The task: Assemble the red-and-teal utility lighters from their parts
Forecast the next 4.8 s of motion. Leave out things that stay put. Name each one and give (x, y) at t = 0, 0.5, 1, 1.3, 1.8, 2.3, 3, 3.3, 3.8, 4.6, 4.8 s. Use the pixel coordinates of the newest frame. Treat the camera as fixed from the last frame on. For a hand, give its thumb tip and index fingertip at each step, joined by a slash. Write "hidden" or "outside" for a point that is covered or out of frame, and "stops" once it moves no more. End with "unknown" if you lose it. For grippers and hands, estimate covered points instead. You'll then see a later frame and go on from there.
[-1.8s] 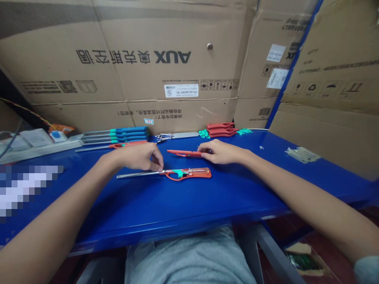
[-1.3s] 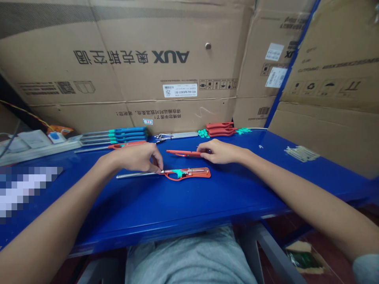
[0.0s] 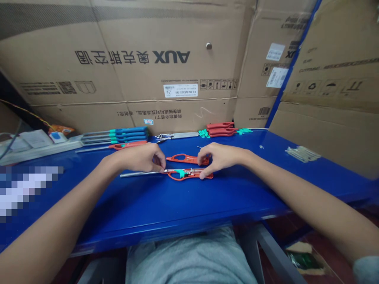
red lighter casing cover: (187, 159) (187, 159) (187, 159) (187, 159) (188, 160) (189, 160) (189, 149) (187, 153) (189, 149) (190, 167) (190, 168)
left hand: (165, 172)/(164, 174) (163, 170)/(164, 174) (164, 171)/(166, 174) (163, 171)/(165, 174) (164, 163)/(164, 166) (170, 160)/(174, 153) (171, 154)/(172, 149) (168, 143)/(169, 147) (175, 150)/(173, 146) (166, 171)/(168, 171) (164, 172)/(168, 172)
right hand: (200, 179)/(200, 168) (200, 171)/(200, 171) (199, 172)/(200, 171) (200, 171)/(199, 171) (204, 163)/(201, 164) (205, 157)/(198, 155) (206, 145)/(202, 146) (198, 145)/(195, 144) (203, 155)/(197, 150) (204, 174)/(200, 168) (204, 174)/(200, 169)

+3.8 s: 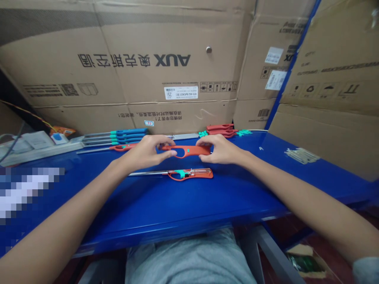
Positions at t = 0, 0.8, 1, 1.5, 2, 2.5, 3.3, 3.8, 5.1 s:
red lighter casing cover: (189, 151) (191, 168) (191, 169) (191, 172) (190, 172) (190, 173) (189, 172) (193, 160) (192, 158)
red-and-teal lighter body with metal nozzle: (182, 174) (183, 175) (183, 175) (183, 174) (183, 174) (183, 174) (182, 173) (185, 161) (186, 156)
left hand: (176, 151)/(174, 148) (166, 172)/(169, 172) (165, 173)/(169, 173) (165, 174)/(169, 174) (166, 174)/(169, 175) (166, 175)/(169, 175) (169, 176)/(175, 174) (178, 163)/(176, 166) (176, 152)/(181, 156)
right hand: (204, 157)/(197, 151) (205, 175)/(200, 169) (205, 176)/(201, 171) (205, 178)/(200, 172) (204, 178)/(200, 173) (203, 180)/(200, 174) (200, 181)/(200, 173) (202, 165)/(201, 159) (195, 168)/(190, 162)

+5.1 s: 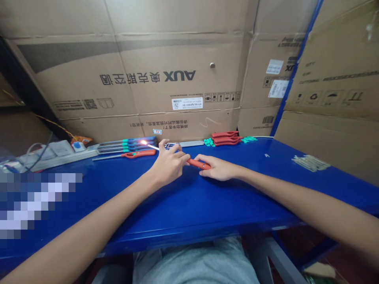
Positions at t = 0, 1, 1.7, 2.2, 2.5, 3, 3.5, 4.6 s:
left hand: (183, 159)/(188, 162) (185, 160)/(188, 164) (184, 160)/(187, 164) (183, 160)/(187, 164) (184, 160)/(188, 164) (182, 159)/(185, 163) (181, 162)/(179, 168) (187, 166)/(183, 169)
right hand: (201, 174)/(196, 168) (201, 175)/(195, 168) (202, 174)/(196, 168) (202, 174)/(197, 168) (202, 174)/(195, 168) (198, 171)/(191, 159) (207, 167)/(200, 160) (215, 158)/(218, 158)

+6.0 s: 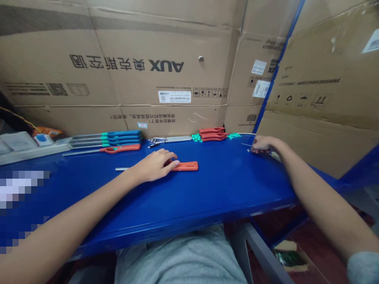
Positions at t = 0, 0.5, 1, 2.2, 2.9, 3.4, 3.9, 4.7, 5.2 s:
small purple-handled screwdriver: (253, 147) (214, 142) (192, 150) (192, 159) (192, 159) (192, 159) (192, 159) (188, 163) (185, 163)
left hand: (178, 162)/(178, 162) (178, 174)/(174, 168) (184, 172)/(179, 171) (182, 174)/(182, 168) stops
right hand: (252, 153)/(255, 153) (216, 150)/(214, 149) (191, 159)/(187, 159) (194, 163)/(186, 167) (193, 164)/(189, 167) (193, 165)/(187, 165) (192, 165)/(188, 168) (189, 166)/(189, 167) (185, 165)/(192, 170)

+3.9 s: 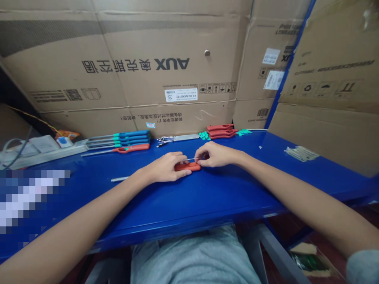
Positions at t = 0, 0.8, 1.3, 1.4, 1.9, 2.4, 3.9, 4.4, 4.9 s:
small purple-handled screwdriver: (200, 158) (197, 161) (194, 162) (193, 161) (196, 161) (201, 153) (205, 139) (204, 139) (200, 139)
right hand: (200, 164)/(197, 166) (198, 164)/(197, 166) (194, 164)/(201, 168) (194, 163)/(202, 167) (200, 165)/(197, 166) (197, 164)/(196, 156) (193, 139)/(201, 148) (190, 141)/(199, 150) (186, 139)/(193, 145)

